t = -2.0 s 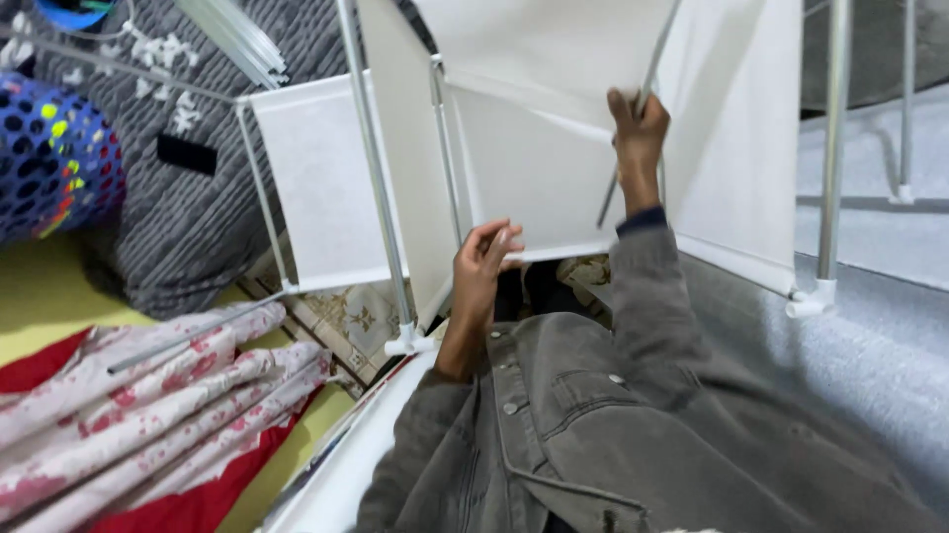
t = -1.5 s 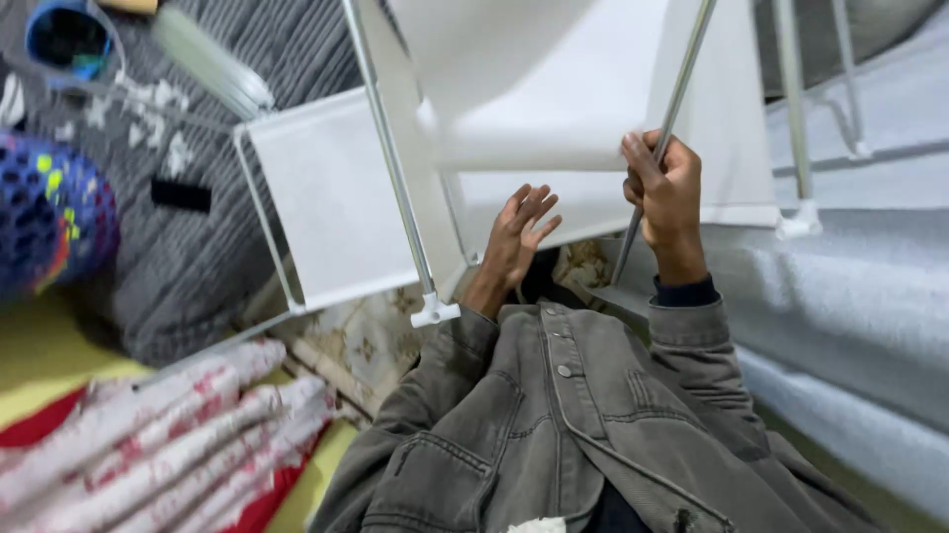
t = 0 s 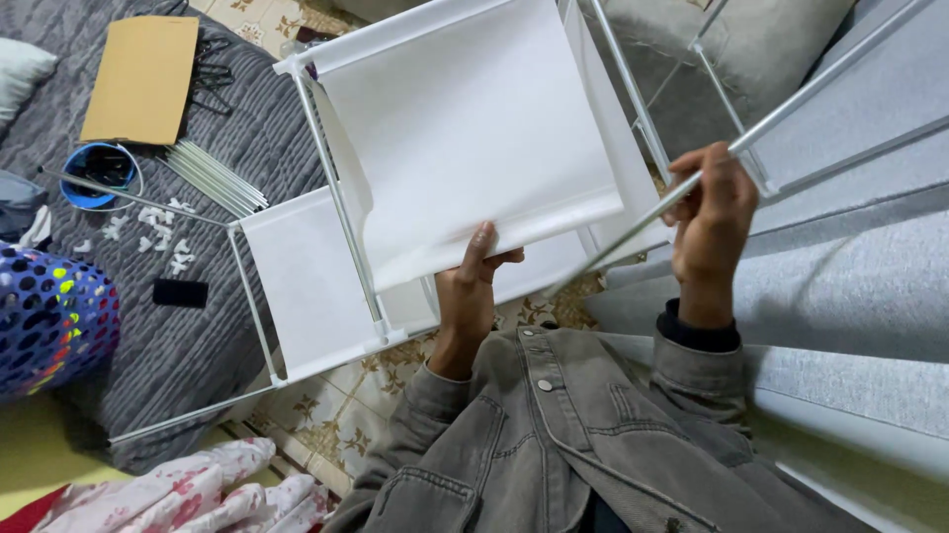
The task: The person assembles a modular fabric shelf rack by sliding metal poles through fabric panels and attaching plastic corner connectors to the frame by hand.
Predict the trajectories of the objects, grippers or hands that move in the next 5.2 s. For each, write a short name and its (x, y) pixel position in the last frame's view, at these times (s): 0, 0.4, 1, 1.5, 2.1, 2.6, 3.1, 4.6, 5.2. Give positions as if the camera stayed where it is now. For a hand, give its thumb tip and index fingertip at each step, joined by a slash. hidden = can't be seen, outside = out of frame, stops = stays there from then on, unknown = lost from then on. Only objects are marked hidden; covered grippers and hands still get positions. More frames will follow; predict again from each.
silver metal pole: (715, 166) (600, 189) (527, 222) (527, 241) (490, 221) stops
white fabric shelf panel: (467, 141) (423, 103) (423, 103) (423, 103) (423, 103) (423, 103) (423, 103) (433, 28) (435, 23)
left hand: (483, 234)/(503, 228) (493, 247)/(476, 247) (479, 241)/(476, 229) (468, 238)/(465, 223) (521, 311)/(523, 276) (408, 255)/(387, 213) (322, 123)/(294, 87) (300, 71)/(303, 40) (308, 76)/(321, 49)
right hand: (721, 147)/(680, 173) (574, 196)/(570, 201) (516, 224)/(514, 239) (520, 241)/(521, 254) (520, 215)/(523, 214) (389, 165)/(393, 143) (360, 74)/(369, 65) (328, 46)/(326, 37) (335, 55)/(328, 41)

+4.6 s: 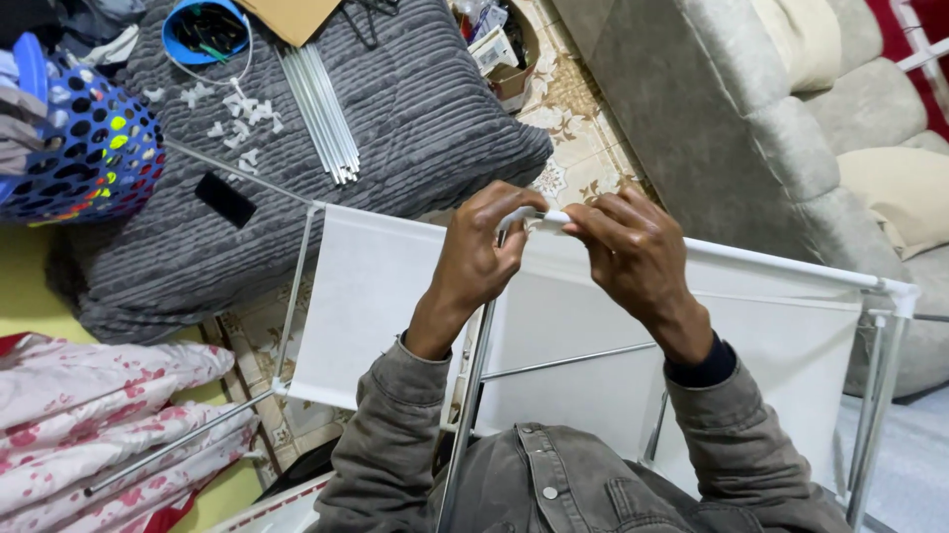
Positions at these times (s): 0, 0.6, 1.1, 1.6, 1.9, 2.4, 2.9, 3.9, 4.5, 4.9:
white fabric shelf panel: (697, 289) (708, 298) (684, 285) (724, 294) (674, 278) (653, 275) (662, 284) (676, 275) (933, 315) (791, 453)
left hand: (515, 225)/(544, 201) (517, 224)/(554, 214) (558, 252)/(573, 213) (688, 291)/(715, 243) (861, 301)/(897, 270) (855, 291)/(852, 277) (863, 292)/(856, 282) (899, 290)/(884, 277) (879, 402)/(914, 399) (735, 360)/(757, 364)
right hand: (566, 223)/(569, 210) (566, 240)/(570, 218) (633, 256)/(648, 224) (944, 284)/(944, 262) (896, 281)/(873, 273) (878, 312)/(881, 279) (875, 314)/(869, 278) (905, 314)/(911, 280) outside (856, 359)/(902, 321)

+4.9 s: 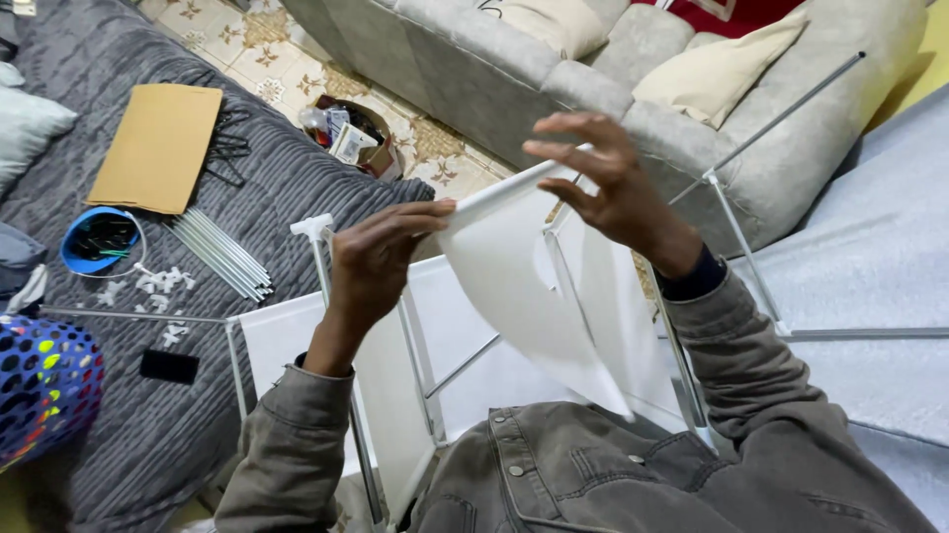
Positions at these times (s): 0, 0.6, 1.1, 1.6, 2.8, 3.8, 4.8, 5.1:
white fabric shelf panel: (526, 274) (454, 260) (450, 224) (468, 208) (475, 214) (464, 229) stops
left hand: (435, 230)/(445, 224) (352, 240)/(348, 226) (300, 240)/(314, 215) (306, 216)/(322, 207) (315, 217)/(339, 219) (339, 203)/(338, 217) (330, 204)/(331, 222) (328, 203)/(331, 222)
right hand: (538, 191)/(528, 150) (498, 188)/(483, 172) (487, 176)/(471, 163) (502, 175)/(483, 168) (487, 175)/(483, 173) (587, 142)/(582, 148) (599, 138)/(590, 153) (603, 136)/(592, 151)

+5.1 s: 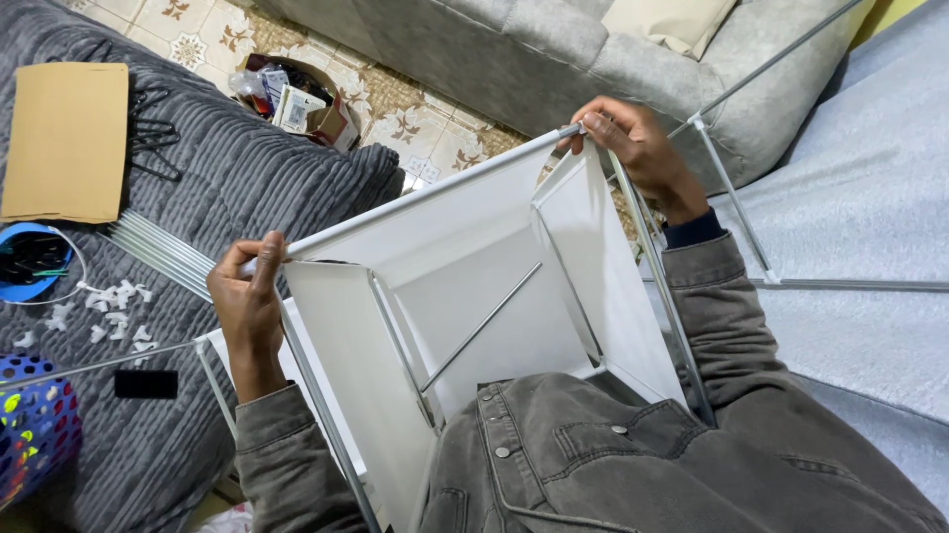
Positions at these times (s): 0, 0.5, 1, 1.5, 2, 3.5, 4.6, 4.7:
silver metal pole: (480, 327) (480, 327) (480, 327) (480, 327) (480, 327) (480, 327) (495, 325) (503, 317)
left hand: (276, 236)/(284, 254) (280, 236)/(285, 252) (285, 235)/(286, 260) (284, 228)/(287, 254) (301, 253)/(260, 242) outside/(452, 483) (466, 487)/(443, 455) (472, 485)/(438, 444)
right hand: (587, 122)/(575, 136) (578, 126)/(573, 141) (583, 108)/(569, 135) (574, 103)/(555, 129) (543, 167)/(545, 122) (470, 357)/(454, 329) (485, 330)/(487, 324) (495, 323)/(497, 313)

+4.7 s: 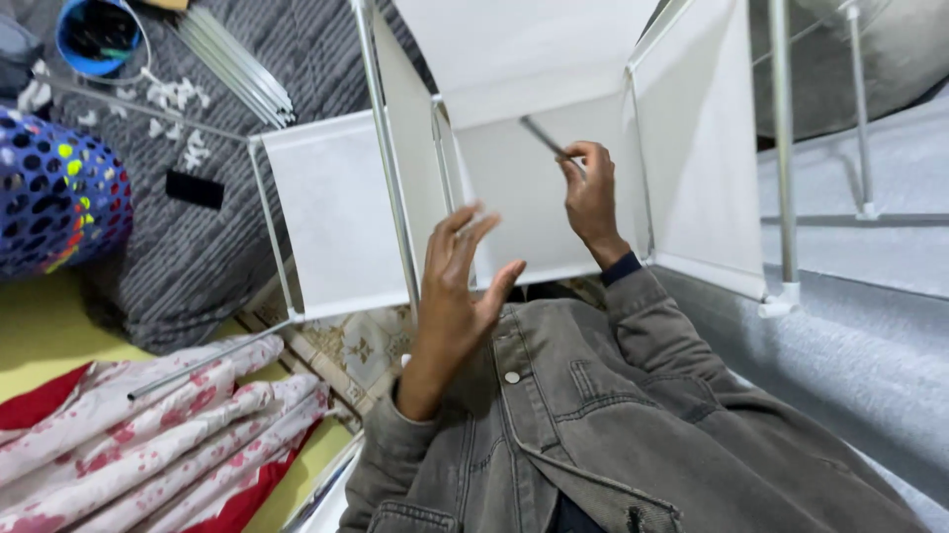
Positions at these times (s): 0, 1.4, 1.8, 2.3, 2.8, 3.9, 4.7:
silver metal pole: (571, 160) (626, 142) (662, 150) (692, 273) (716, 289) (863, 328) outside
white fabric shelf panel: (526, 52) (508, 62) (529, 105) (559, 100) (557, 113) (550, 114) (561, 116)
left hand: (521, 265)/(496, 217) (508, 164)/(480, 178) (555, 223)/(549, 231) (542, 270)/(547, 255) (533, 286)/(544, 264) (529, 241)/(555, 244) (536, 245)/(551, 252)
right hand: (562, 161)/(568, 151) (632, 142)/(632, 125) (668, 155)/(663, 131) (677, 259)/(665, 255) (691, 270)/(680, 226) (896, 342)/(829, 312) outside/(930, 258)

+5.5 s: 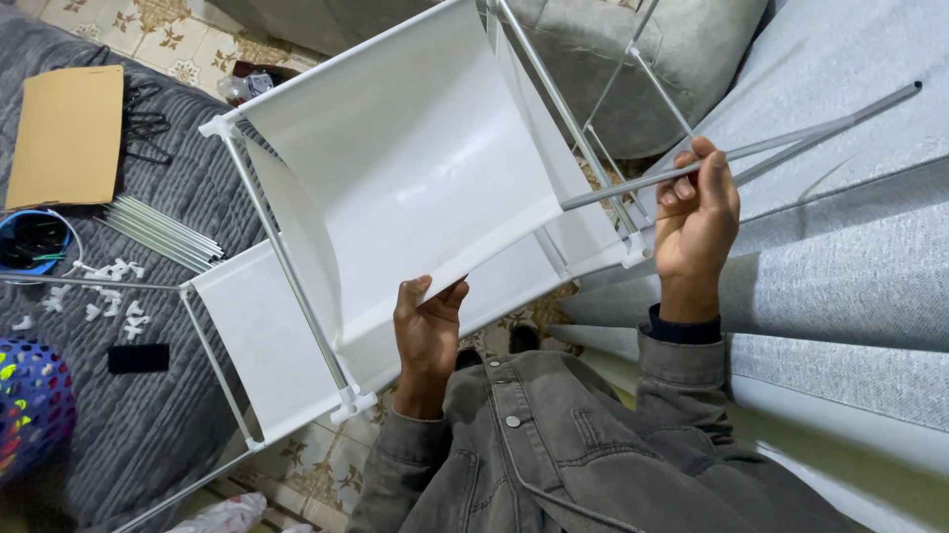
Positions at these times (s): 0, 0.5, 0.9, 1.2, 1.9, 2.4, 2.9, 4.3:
silver metal pole: (704, 164) (699, 171) (708, 175) (712, 177) (705, 180) (680, 192) (633, 221) (542, 281)
white fabric shelf panel: (408, 175) (411, 177) (410, 177) (414, 174) (417, 177) (416, 177) (421, 179) (431, 187)
left hand: (420, 276)/(431, 283) (424, 280)/(432, 290) (436, 277)/(449, 277) (487, 274)/(502, 263) (507, 272)/(523, 263) (511, 263)/(531, 256) (521, 266)/(539, 256) (482, 292)/(513, 312)
right hand: (724, 158)/(702, 144) (722, 161)/(700, 151) (724, 165)/(706, 158) (718, 169)/(701, 162) (687, 172)/(684, 175) (609, 215)/(605, 216) (656, 201)/(624, 212) (640, 225)/(665, 185)

